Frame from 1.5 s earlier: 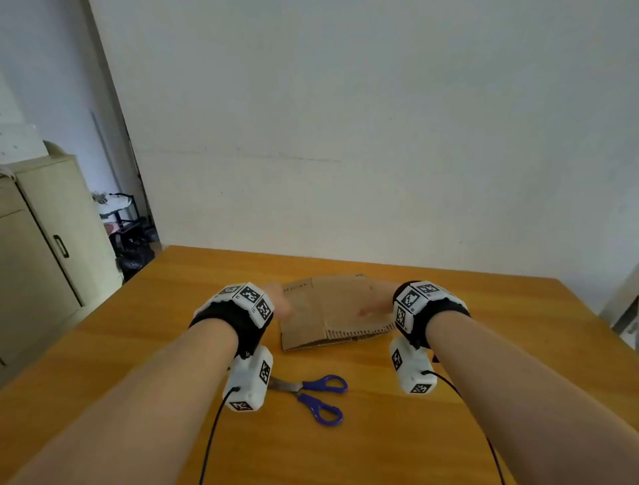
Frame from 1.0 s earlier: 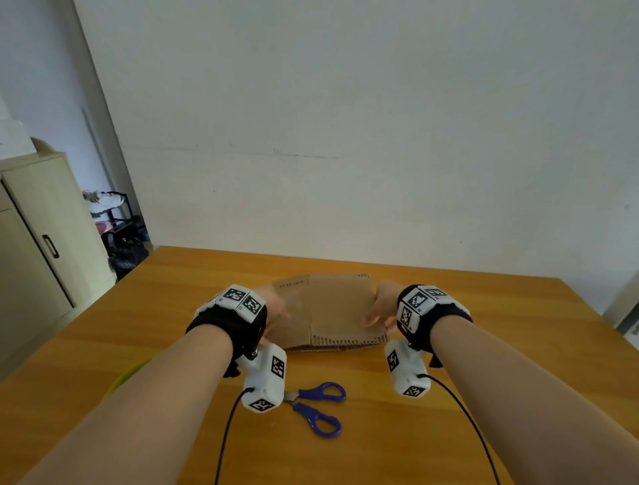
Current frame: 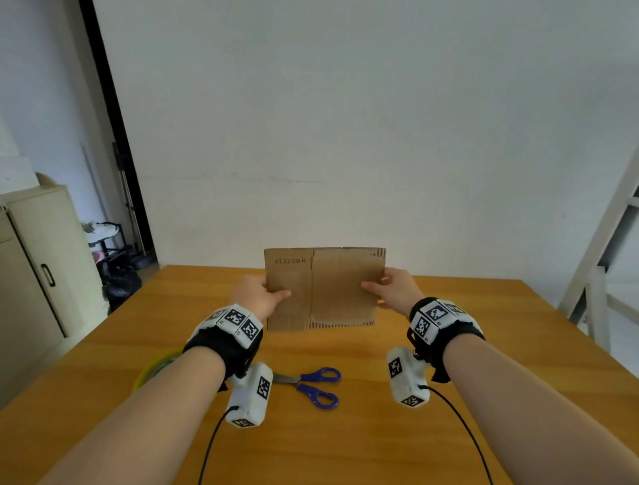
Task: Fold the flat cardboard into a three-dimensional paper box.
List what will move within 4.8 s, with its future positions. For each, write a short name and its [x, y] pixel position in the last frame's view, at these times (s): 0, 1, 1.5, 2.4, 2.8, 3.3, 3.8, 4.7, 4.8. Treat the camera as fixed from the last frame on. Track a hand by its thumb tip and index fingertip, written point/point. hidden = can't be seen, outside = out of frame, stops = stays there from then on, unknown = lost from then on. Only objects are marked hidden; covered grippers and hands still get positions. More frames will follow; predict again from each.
brown cardboard box: [323, 288] [324, 294] [330, 292] [328, 292] [328, 285] [320, 279] [322, 285] [318, 307] [317, 307]
left hand: [294, 291]/[285, 286] [287, 292]/[285, 276] [294, 262]/[293, 274] [301, 273]/[296, 272] [300, 285]/[295, 266] [294, 280]/[285, 261] [287, 282]/[285, 259] [303, 281]/[294, 275] [299, 279]/[295, 275]
right hand: [359, 283]/[369, 277] [355, 291]/[350, 277] [365, 266]/[353, 278] [356, 279]/[352, 274] [353, 283]/[360, 272] [355, 303]/[351, 268] [347, 279]/[353, 269] [321, 279]/[315, 262] [311, 286]/[312, 267]

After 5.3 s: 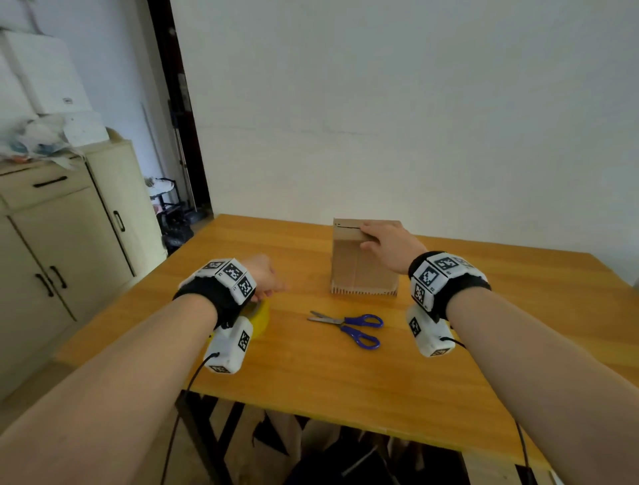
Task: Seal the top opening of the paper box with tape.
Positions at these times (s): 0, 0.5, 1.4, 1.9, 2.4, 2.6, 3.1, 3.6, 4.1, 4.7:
yellowish packing tape roll: [254, 316] [247, 318] [345, 205] [350, 203] [357, 208] [365, 208] [372, 211] [361, 218] [357, 214] [370, 193]
left hand: [290, 288]/[276, 291] [261, 341]/[244, 313] [355, 221]/[345, 213] [368, 222]/[359, 214] [368, 214]/[355, 207] [374, 210]/[377, 196] [382, 215]/[385, 209] [347, 245]/[360, 191] [341, 227]/[325, 209] [365, 191]/[341, 178]
right hand: [362, 241]/[360, 225] [362, 242]/[361, 225] [368, 245]/[358, 226] [374, 214]/[371, 223] [385, 204]/[380, 208] [394, 202]/[387, 206] [386, 211]/[407, 199] [387, 211]/[390, 218] [391, 208]/[393, 213] [403, 203]/[399, 209]

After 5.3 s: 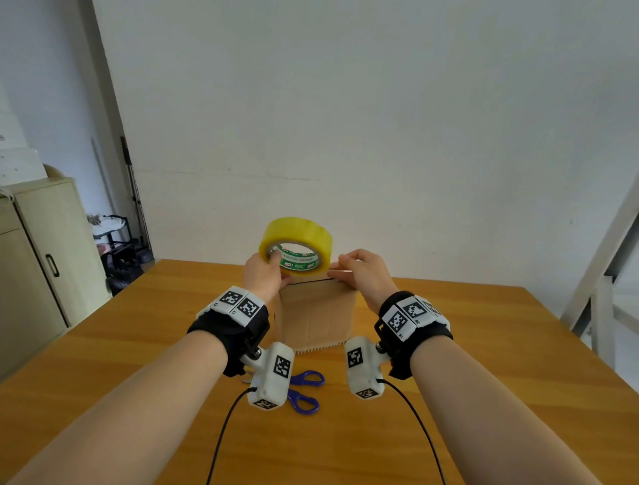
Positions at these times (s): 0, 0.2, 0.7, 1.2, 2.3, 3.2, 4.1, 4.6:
yellowish packing tape roll: [296, 247] [294, 245] [298, 250] [308, 254] [307, 253] [307, 253] [241, 263] [241, 277]
left hand: [278, 250]/[279, 254] [273, 246]/[267, 251] [281, 238]/[275, 248] [295, 241]/[281, 249] [291, 254]/[281, 251] [290, 251]/[283, 249] [217, 256]/[224, 237] [217, 270]/[224, 253]
right hand: [342, 255]/[339, 260] [349, 256]/[345, 259] [360, 266]/[358, 265] [362, 281]/[358, 283] [349, 292]/[351, 302] [323, 323]/[322, 268] [323, 322]/[327, 262] [322, 320]/[326, 262]

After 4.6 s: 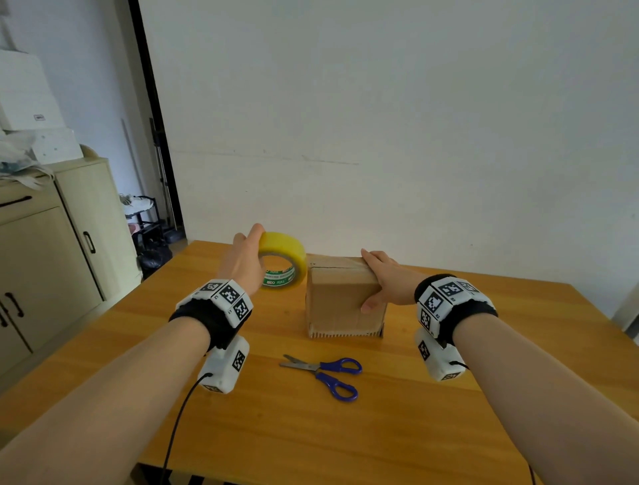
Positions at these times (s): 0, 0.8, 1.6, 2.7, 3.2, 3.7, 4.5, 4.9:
brown cardboard box: [345, 297] [342, 302] [350, 303] [347, 279] [352, 286] stops
yellowish packing tape roll: [279, 261] [283, 272] [293, 283] [305, 321] [305, 316] [305, 314] [301, 318] [301, 318]
blue-handled scissors: [324, 373] [324, 373] [324, 373] [324, 373] [324, 373] [324, 368] [364, 339] [365, 300]
left hand: [255, 254]/[262, 236] [262, 265]/[264, 249] [301, 254]/[285, 273] [333, 293]/[325, 279] [334, 289]/[324, 276] [332, 287]/[325, 275] [324, 283]/[321, 281] [321, 286]/[319, 281]
right hand: [359, 309]/[363, 249] [323, 308]/[328, 244] [332, 320]/[320, 253] [357, 298]/[345, 239] [357, 327]/[360, 317] [340, 382]/[344, 363] [388, 347]/[393, 356] [363, 307]/[373, 326]

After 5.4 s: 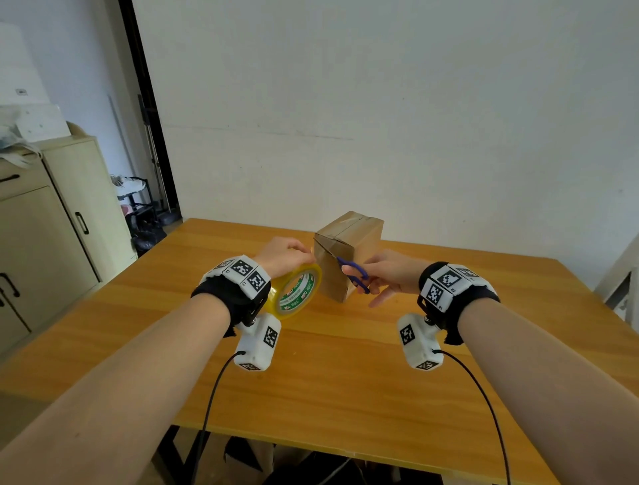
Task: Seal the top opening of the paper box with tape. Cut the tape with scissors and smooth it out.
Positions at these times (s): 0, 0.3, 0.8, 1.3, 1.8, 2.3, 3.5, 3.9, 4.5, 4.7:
yellowish packing tape roll: [294, 289] [293, 286] [306, 254] [286, 278] [280, 286] [273, 293] [277, 301] [280, 295] stops
blue-handled scissors: [345, 267] [347, 266] [345, 266] [338, 267] [337, 269] [342, 267] [344, 278] [343, 280] [348, 313] [346, 316]
left hand: [318, 257]/[314, 253] [318, 256]/[313, 252] [313, 260]/[312, 247] [298, 263]/[304, 249] [292, 266]/[300, 252] [295, 265]/[284, 269] [291, 296]/[288, 261] [293, 257]/[334, 234] [322, 244]/[335, 240] [334, 247]/[334, 246]
right hand: [341, 267]/[351, 284] [346, 271]/[355, 282] [345, 273]/[356, 284] [337, 275]/[348, 285] [337, 278]/[350, 286] [340, 277]/[353, 286] [338, 294]/[358, 298] [339, 303]/[350, 294] [358, 322]/[368, 311] [362, 325]/[366, 308]

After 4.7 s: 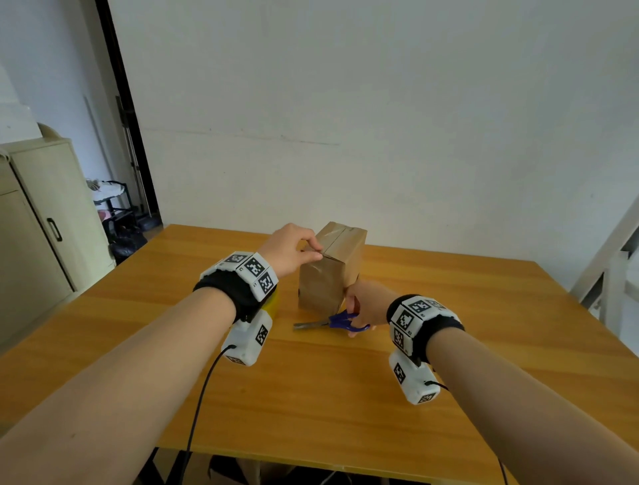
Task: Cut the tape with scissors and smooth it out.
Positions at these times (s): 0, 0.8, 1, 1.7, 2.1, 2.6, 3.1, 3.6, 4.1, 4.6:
brown cardboard box: [332, 266] [343, 269] [343, 269] [342, 268] [343, 268] [341, 275] stops
yellowish packing tape roll: [270, 303] [270, 303] [270, 303] [270, 303] [270, 303] [255, 305] [284, 272] [291, 279] [283, 285] [287, 286]
left hand: [321, 254]/[320, 252] [332, 266]/[329, 249] [335, 267]/[332, 244] [332, 265]/[332, 246] [297, 268]/[311, 247] [260, 320]/[245, 312] [286, 292]/[280, 281] [279, 279]/[290, 257] [287, 270]/[285, 263] [290, 269]/[289, 262]
right hand: [349, 332]/[353, 315] [361, 261]/[378, 271] [341, 258]/[345, 240] [332, 247]/[335, 233] [338, 272]/[338, 233] [330, 284]/[335, 234] [314, 254]/[302, 240] [321, 254]/[310, 256] [320, 256]/[314, 257] [317, 266]/[327, 245]

